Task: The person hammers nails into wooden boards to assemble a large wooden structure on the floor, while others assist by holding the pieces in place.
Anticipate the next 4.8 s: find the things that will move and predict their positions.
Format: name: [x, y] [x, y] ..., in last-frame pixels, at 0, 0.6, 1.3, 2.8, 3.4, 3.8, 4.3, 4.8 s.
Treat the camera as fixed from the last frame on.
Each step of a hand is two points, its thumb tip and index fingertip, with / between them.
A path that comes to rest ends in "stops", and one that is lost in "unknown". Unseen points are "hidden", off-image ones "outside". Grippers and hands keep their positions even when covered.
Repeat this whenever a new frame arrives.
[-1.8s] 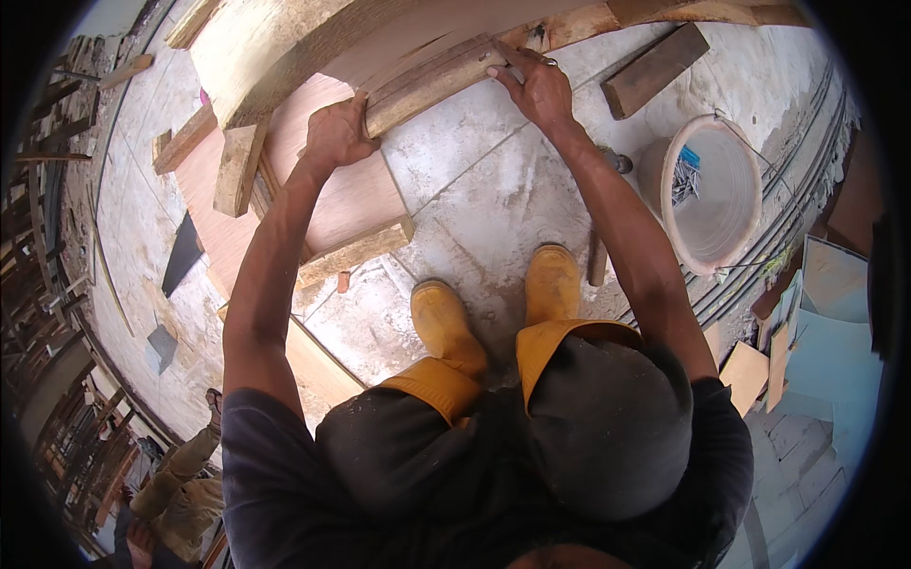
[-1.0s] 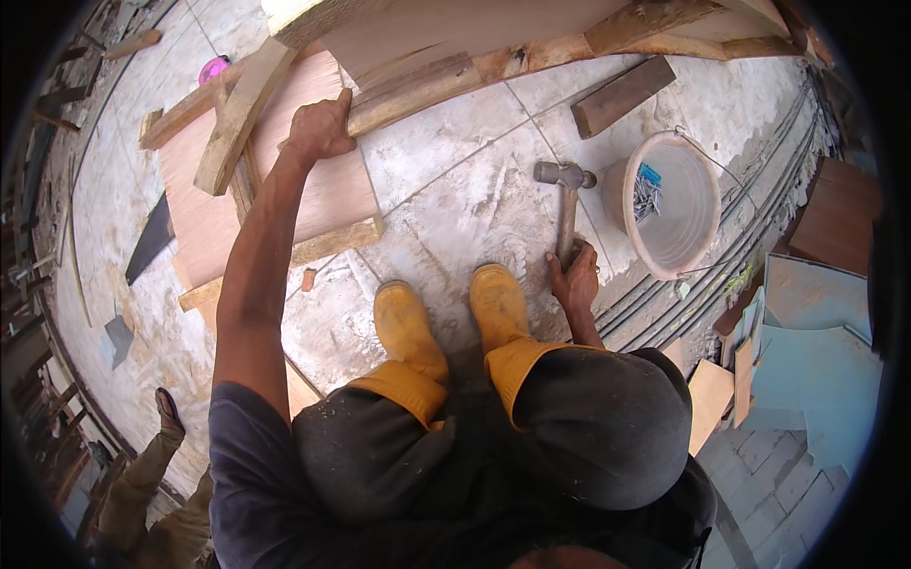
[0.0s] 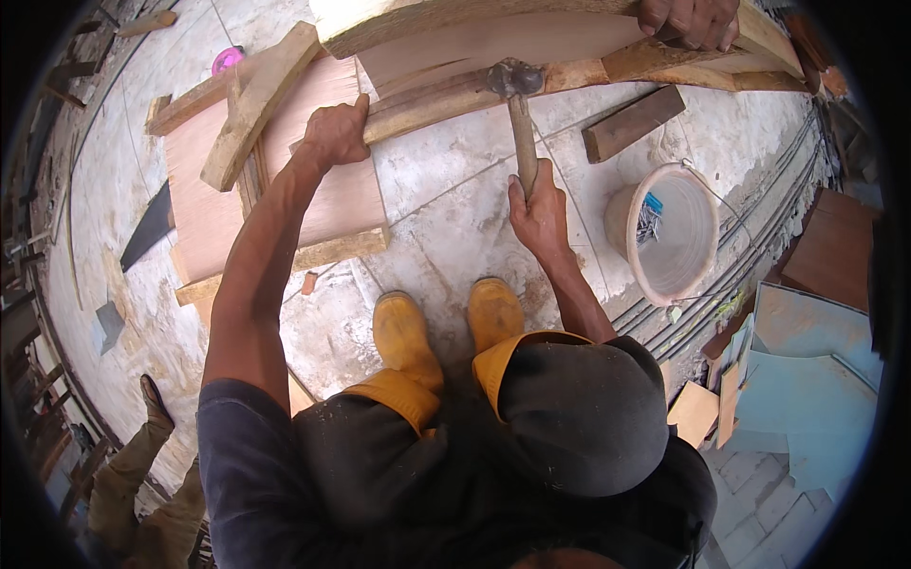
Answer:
ball-peen hammer with wooden handle: [521, 121] [518, 117] [574, 119] [530, 139] [572, 122] [524, 97] [547, 196] [535, 227]
weathered timber batten: [413, 108] [412, 113] [405, 107] [406, 116] [403, 108] [406, 104] [401, 110] [388, 119]
left hand: [355, 141]/[357, 113] [357, 143]/[358, 112] [357, 141]/[356, 112] [358, 144]/[355, 113] [358, 141]/[352, 113] [359, 134]/[356, 105] [339, 126]/[339, 95] [394, 184]/[400, 180]
right hand: [519, 176]/[536, 171] [519, 180]/[533, 173] [527, 186]/[539, 181] [517, 200]/[531, 201] [527, 179]/[543, 186] [512, 168]/[526, 164] [530, 242]/[542, 247] [512, 231]/[528, 222]

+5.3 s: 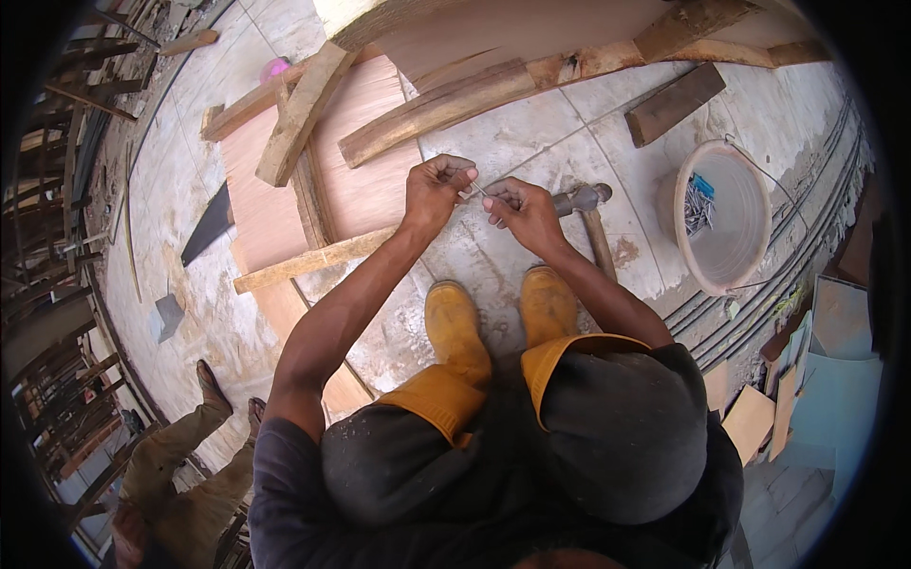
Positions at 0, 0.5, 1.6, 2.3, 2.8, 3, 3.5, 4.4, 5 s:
ball-peen hammer with wooden handle: [591, 223] [591, 223] [585, 225] [518, 130] [525, 121] [487, 124] [523, 148] [501, 122] [500, 144]
steel nail: [474, 192] [472, 157] [452, 98] [464, 97] [464, 98] [463, 96] hidden hidden hidden
left hand: [479, 174]/[477, 172] [478, 158]/[479, 149] [455, 103]/[453, 100] [457, 107]/[459, 103] [457, 107]/[461, 100] [458, 108]/[462, 101] [433, 143]/[398, 98] [443, 136]/[399, 115] [446, 132]/[416, 105]
right hand: [489, 201]/[490, 194] [501, 169]/[511, 144] [584, 260]/[580, 248] [528, 197]/[544, 170] [523, 189]/[541, 175] [517, 185]/[533, 175] [532, 208]/[545, 199] [519, 187]/[531, 176] [526, 210]/[529, 201]

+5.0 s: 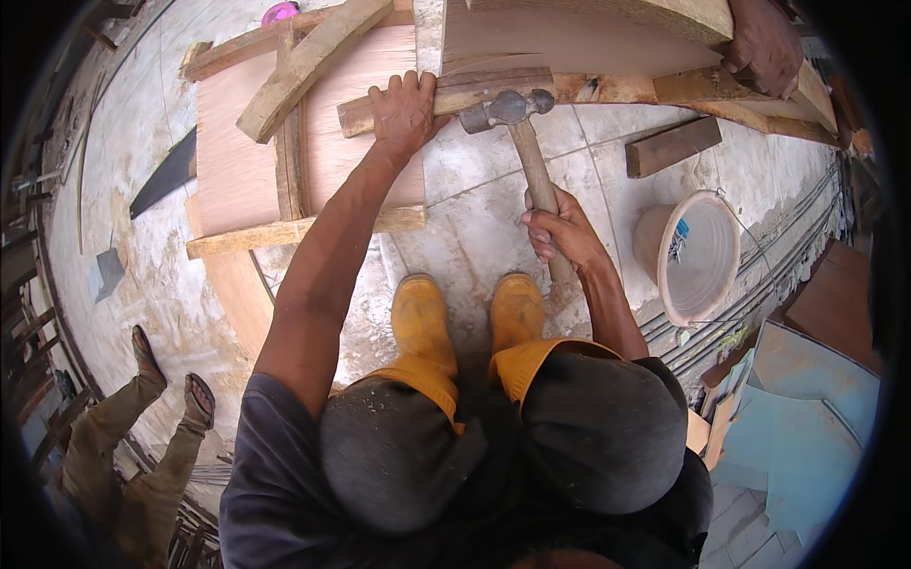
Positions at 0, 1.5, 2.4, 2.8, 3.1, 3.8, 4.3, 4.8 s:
ball-peen hammer with wooden handle: [525, 148] [578, 138] [529, 118] [517, 139] [554, 156] [545, 168] [542, 168] [538, 177]
left hand: [448, 118]/[426, 83] [447, 117]/[423, 86] [449, 115]/[422, 83] [455, 117]/[431, 85] [451, 120]/[427, 84] [420, 155]/[421, 94] [419, 154]/[423, 94] [410, 139]/[408, 93]
right hand: [525, 216]/[529, 208] [538, 199]/[551, 197] [527, 186]/[536, 183] [522, 192]/[529, 194] [526, 205]/[535, 209] [536, 204]/[544, 195] [533, 201]/[537, 194] [536, 210]/[537, 211]

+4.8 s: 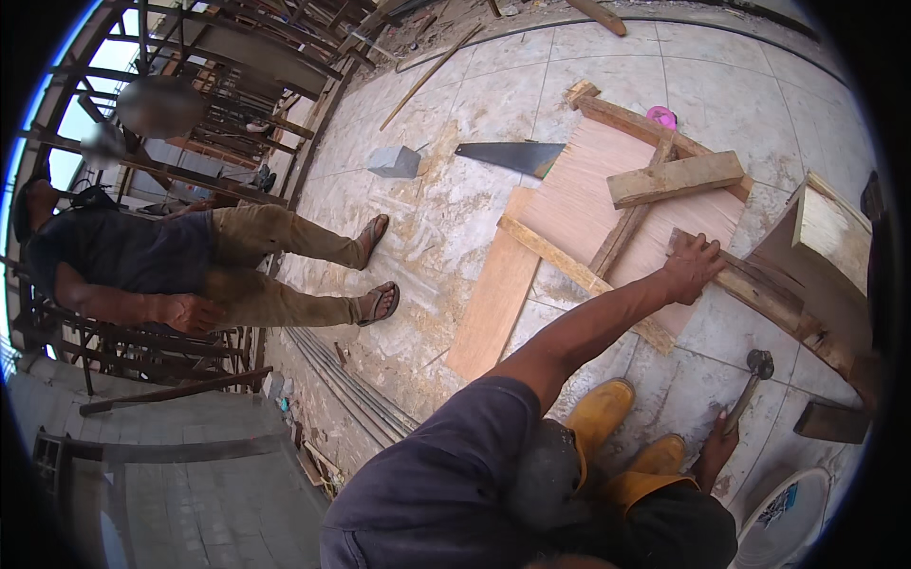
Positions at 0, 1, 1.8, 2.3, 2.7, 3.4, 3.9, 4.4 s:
ball-peen hammer with wooden handle: [749, 388] [774, 337] [775, 369] [780, 475] [782, 511] [783, 345] [771, 319] [790, 320]
left hand: [701, 291]/[720, 257] [701, 273]/[706, 242] stops
right hand: [729, 411]/[728, 414] [741, 371]/[738, 383] [745, 384]/[741, 398] [763, 392]/[758, 406] [770, 390]/[765, 404] [749, 379]/[748, 393] [745, 366]/[747, 380] [764, 367]/[764, 378]

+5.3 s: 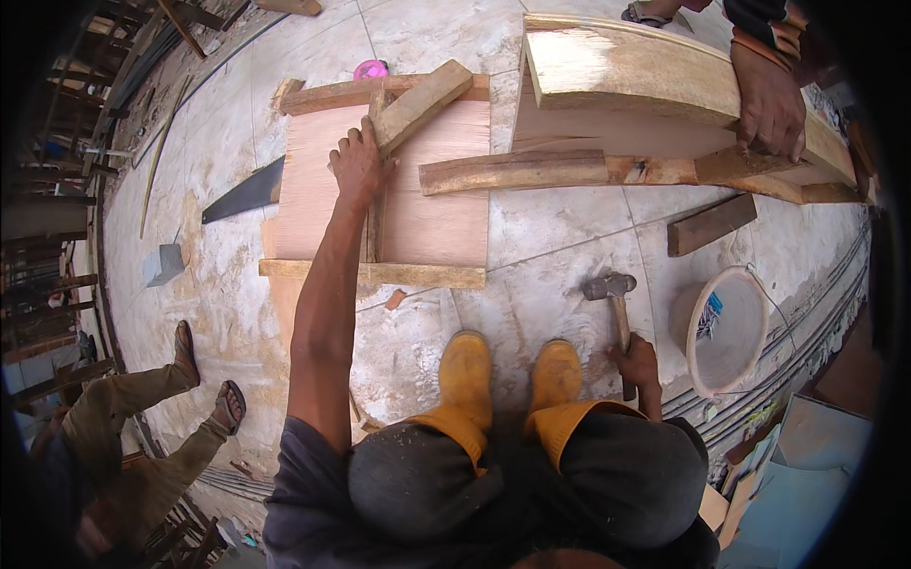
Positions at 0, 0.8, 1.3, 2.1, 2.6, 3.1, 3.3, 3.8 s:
short pale timber block: [416, 108] [516, 322] [518, 316] [526, 328] stops
small plywood panel with timber battens: [382, 182] [382, 182] [382, 182] [388, 178] [372, 156] [344, 156] [338, 156] [335, 154]
weathered timber batten: [512, 171] [512, 171] [512, 171] [512, 171] [515, 172] [514, 175] [515, 175] [521, 194]
left hand: [393, 156]/[371, 119] [476, 348]/[479, 300] [399, 207]/[369, 182] [389, 138]/[367, 129] [371, 118]/[349, 114] [340, 102]/[307, 107] [333, 108]/[301, 114] [325, 119]/[285, 128]
right hand: [616, 350]/[624, 347] [546, 304]/[560, 259] [532, 318]/[538, 295] [512, 337]/[517, 305] [475, 210]/[475, 173] [465, 199]/[476, 165] [464, 198]/[477, 163] [470, 227]/[480, 189]

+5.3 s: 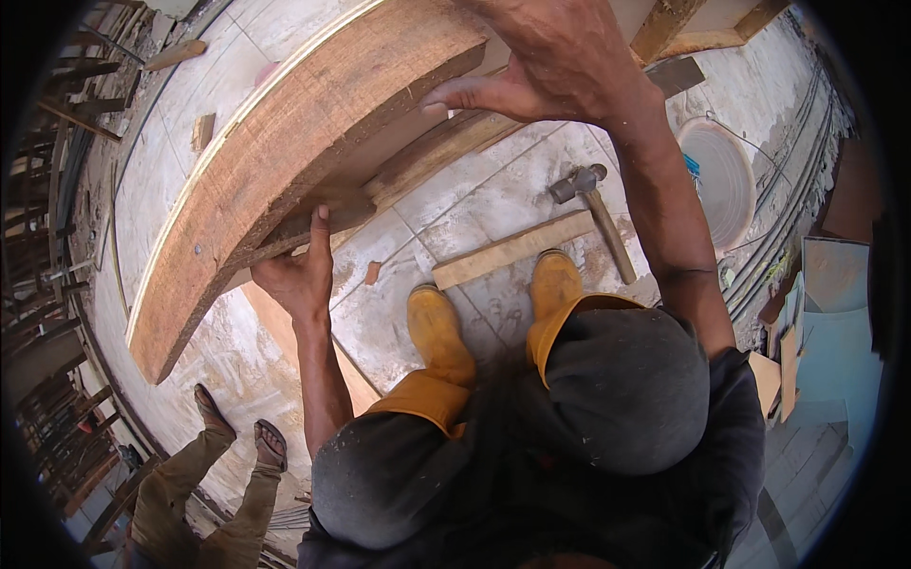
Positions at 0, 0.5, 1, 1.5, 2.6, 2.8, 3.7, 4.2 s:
small plywood panel with timber battens: [330, 178] [379, 135] [341, 169] [343, 167] [325, 183] [340, 185] [303, 210] [295, 222]
weathered timber batten: [444, 149] [444, 149] [461, 139] stops
left hand: [324, 207]/[289, 198] [403, 179]/[291, 4] [317, 129]/[311, 5] [345, 130]/[322, 5] [484, 67]/outside [492, 70]/outside [491, 42]/outside [512, 41]/outside
right hand: [434, 91]/outside [433, 86]/outside [492, 132]/[497, 146] [500, 129]/[503, 144] [502, 130]/[508, 139] [493, 141]/[488, 161] [473, 185]/[475, 183] [493, 168]/[495, 158]

